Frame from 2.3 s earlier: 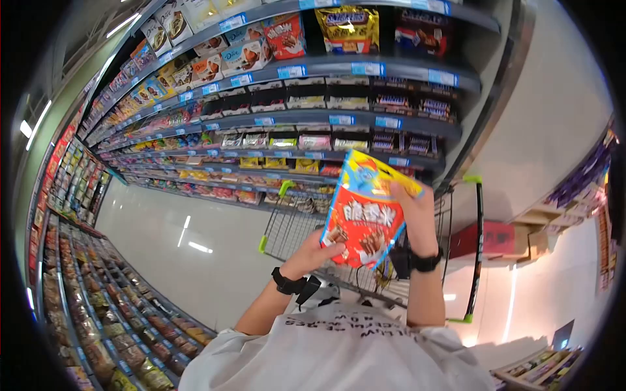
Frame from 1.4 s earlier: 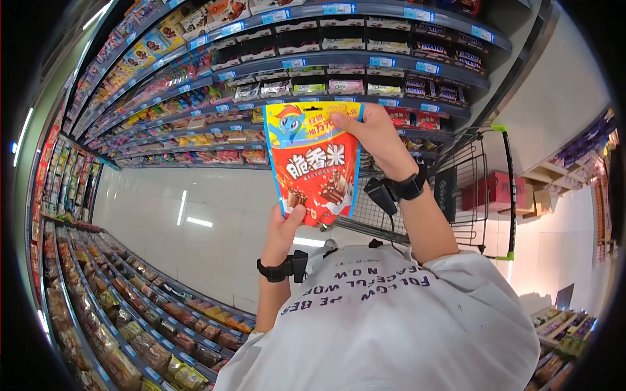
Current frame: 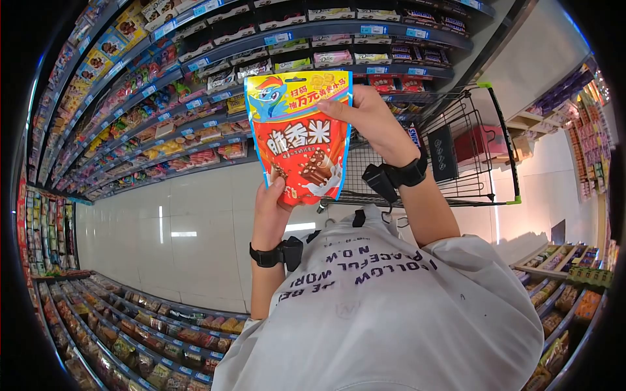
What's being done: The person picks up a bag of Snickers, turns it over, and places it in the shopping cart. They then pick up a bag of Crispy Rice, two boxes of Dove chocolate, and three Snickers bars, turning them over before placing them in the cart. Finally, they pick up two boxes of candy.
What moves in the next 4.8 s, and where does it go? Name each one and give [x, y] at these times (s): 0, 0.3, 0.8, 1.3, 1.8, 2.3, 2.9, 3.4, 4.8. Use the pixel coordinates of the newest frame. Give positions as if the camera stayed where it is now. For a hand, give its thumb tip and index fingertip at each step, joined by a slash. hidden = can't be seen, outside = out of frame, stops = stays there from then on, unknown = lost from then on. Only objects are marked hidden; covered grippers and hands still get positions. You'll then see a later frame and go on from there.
red and yellow Crispy Rice bag: [300, 139] [299, 134] [299, 142] [301, 149] [294, 132] [287, 127] [308, 129] [339, 137] [331, 152]
left hand: [274, 175]/[290, 164] [288, 183]/[286, 168] [258, 175]/[276, 170] [257, 171]/[279, 165] [279, 180]/[271, 160] [283, 174]/[273, 157] [271, 181]/[246, 149] [309, 174]/[308, 154] [294, 165]/[312, 167]
right hand: [322, 104]/[314, 101] [324, 99]/[315, 96] [320, 100]/[313, 101] [317, 117]/[312, 115] [308, 103]/[301, 97] [308, 98]/[308, 92] [332, 112]/[323, 88] [359, 116]/[348, 103] [370, 114]/[360, 108]

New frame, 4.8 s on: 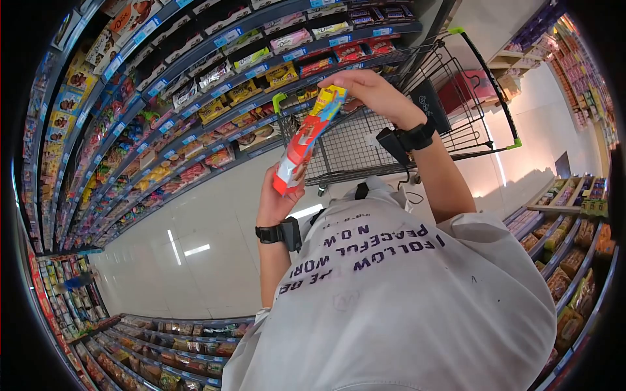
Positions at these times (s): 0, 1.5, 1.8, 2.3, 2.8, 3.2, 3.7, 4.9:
red and yellow Crispy Rice bag: [309, 140] [379, 106] [387, 104] stops
left hand: [273, 163]/[294, 160] [382, 99]/[382, 106] [391, 94]/[389, 103] [381, 82]/[380, 87] [265, 106]/[268, 104] [167, 95]/[174, 89] [146, 26]/[152, 21] [112, 26]/[117, 13]
right hand: [337, 90]/[325, 87] [385, 104]/[383, 100] [389, 109]/[389, 103] [403, 105]/[400, 103] [398, 93]/[395, 92] [403, 19]/[396, 15] outside outside

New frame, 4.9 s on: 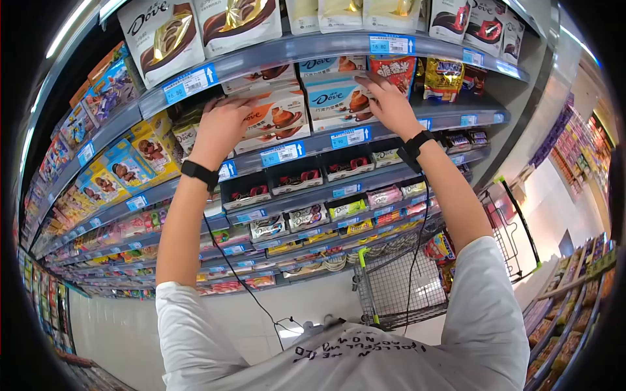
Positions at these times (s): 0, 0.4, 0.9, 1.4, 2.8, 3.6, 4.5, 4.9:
orange and white Dove box: [271, 118] [273, 99] [310, 227] [389, 260] [504, 242] [514, 240] [516, 238] [507, 244]
blue and white Dove box: [340, 102] [353, 87] [415, 247] [404, 280] [489, 270] [499, 269] [466, 247] [473, 258]
left hand: [242, 118]/[254, 102] [243, 110]/[244, 93] [272, 222]/[270, 212] [372, 269]/[369, 262] [503, 264]/[487, 247] [519, 266]/[506, 241] [493, 251]/[483, 241] [500, 249]/[494, 240]
right hand: [374, 99]/[360, 79] [384, 94]/[385, 77] [443, 228]/[440, 214] [432, 257]/[425, 252] [529, 251]/[522, 234] [533, 249]/[527, 239] [538, 241]/[533, 237] [531, 242]/[524, 238]

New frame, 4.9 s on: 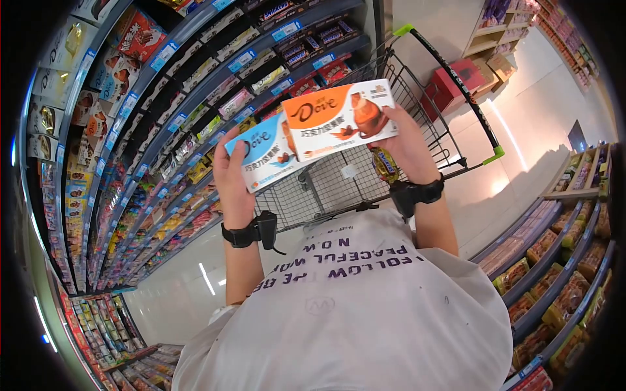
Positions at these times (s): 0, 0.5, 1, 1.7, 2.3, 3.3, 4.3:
orange and white Dove box: [339, 118] [308, 124] [312, 118] [333, 114] [368, 104] [310, 142] [288, 167]
blue and white Dove box: [264, 153] [314, 168] [290, 158] [249, 144] [211, 181] [250, 143] [277, 171]
left hand: [239, 143]/[237, 131] [271, 144]/[275, 136] [251, 154]/[255, 144] [234, 162]/[249, 148] [236, 166]/[257, 159] [234, 167]/[236, 162] [285, 187]/[258, 160]
right hand: [388, 109]/[373, 104] [348, 117]/[343, 115] [347, 119]/[344, 107] [362, 120]/[351, 121] [353, 126]/[327, 128] [342, 118]/[332, 116] [298, 151]/[288, 154]

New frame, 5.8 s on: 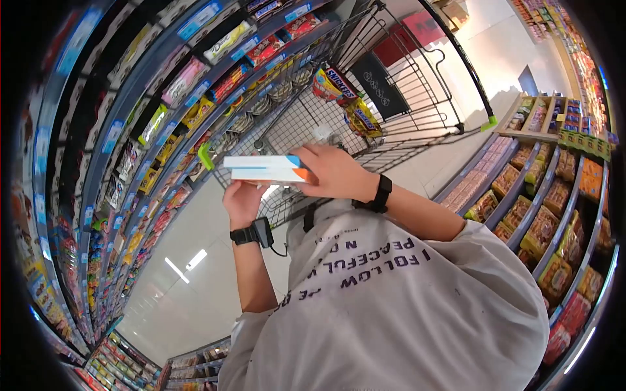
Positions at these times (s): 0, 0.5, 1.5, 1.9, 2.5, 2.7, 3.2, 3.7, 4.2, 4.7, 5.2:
orange and white Dove box: [269, 175] [338, 133] [344, 115] [346, 116] [346, 116] [346, 116] [346, 116] [346, 116] [346, 116] [346, 116] hidden
blue and white Dove box: [264, 162] [341, 128] [339, 118] [341, 119] [341, 119] [341, 119] [341, 119] [341, 119] [341, 119] [341, 119] hidden
brown Snickers bar: hidden hidden hidden hidden outside outside outside outside outside outside [260, 62]
brown Snickers bar: hidden hidden hidden hidden outside outside outside outside outside outside [310, 66]
left hand: [237, 182]/[245, 156] [329, 107]/[325, 109] [337, 104]/[334, 110] [272, 109]/[277, 107] [166, 222]/[168, 215] [145, 224]/[148, 218] [113, 142]/[124, 132] outside outside outside [261, 69]/[252, 55]
right hand: [302, 187]/[294, 155] [357, 142]/[362, 132] [353, 123]/[361, 123] [364, 110]/[363, 115] [315, 90]/[311, 90] [272, 53]/[266, 57] outside outside outside outside [321, 52]/[316, 47]

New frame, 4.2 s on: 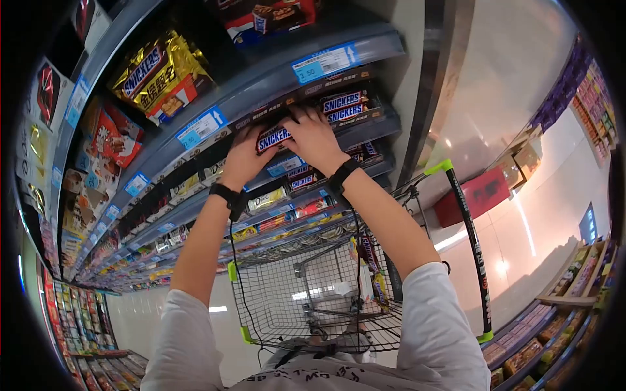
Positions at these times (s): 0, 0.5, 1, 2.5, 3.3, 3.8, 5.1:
brown Snickers bar: [273, 140] [266, 142] [244, 266] [161, 356] [161, 355] [168, 347] [160, 363]
brown Snickers bar: [280, 130] [272, 132] [276, 281] [160, 356] [170, 354] [179, 353] [172, 364]
left hand: [274, 148]/[264, 125] [264, 145]/[256, 131] [237, 276]/[237, 261] [155, 359]/[147, 345] [151, 356]/[148, 345] [153, 345]/[158, 343] [161, 373]/[158, 362]
right hand: [287, 139]/[285, 121] [286, 137]/[275, 122] [276, 282]/[279, 273] [161, 368]/[151, 363] [164, 363]/[163, 355] [171, 359]/[172, 353] [179, 376]/[163, 372]

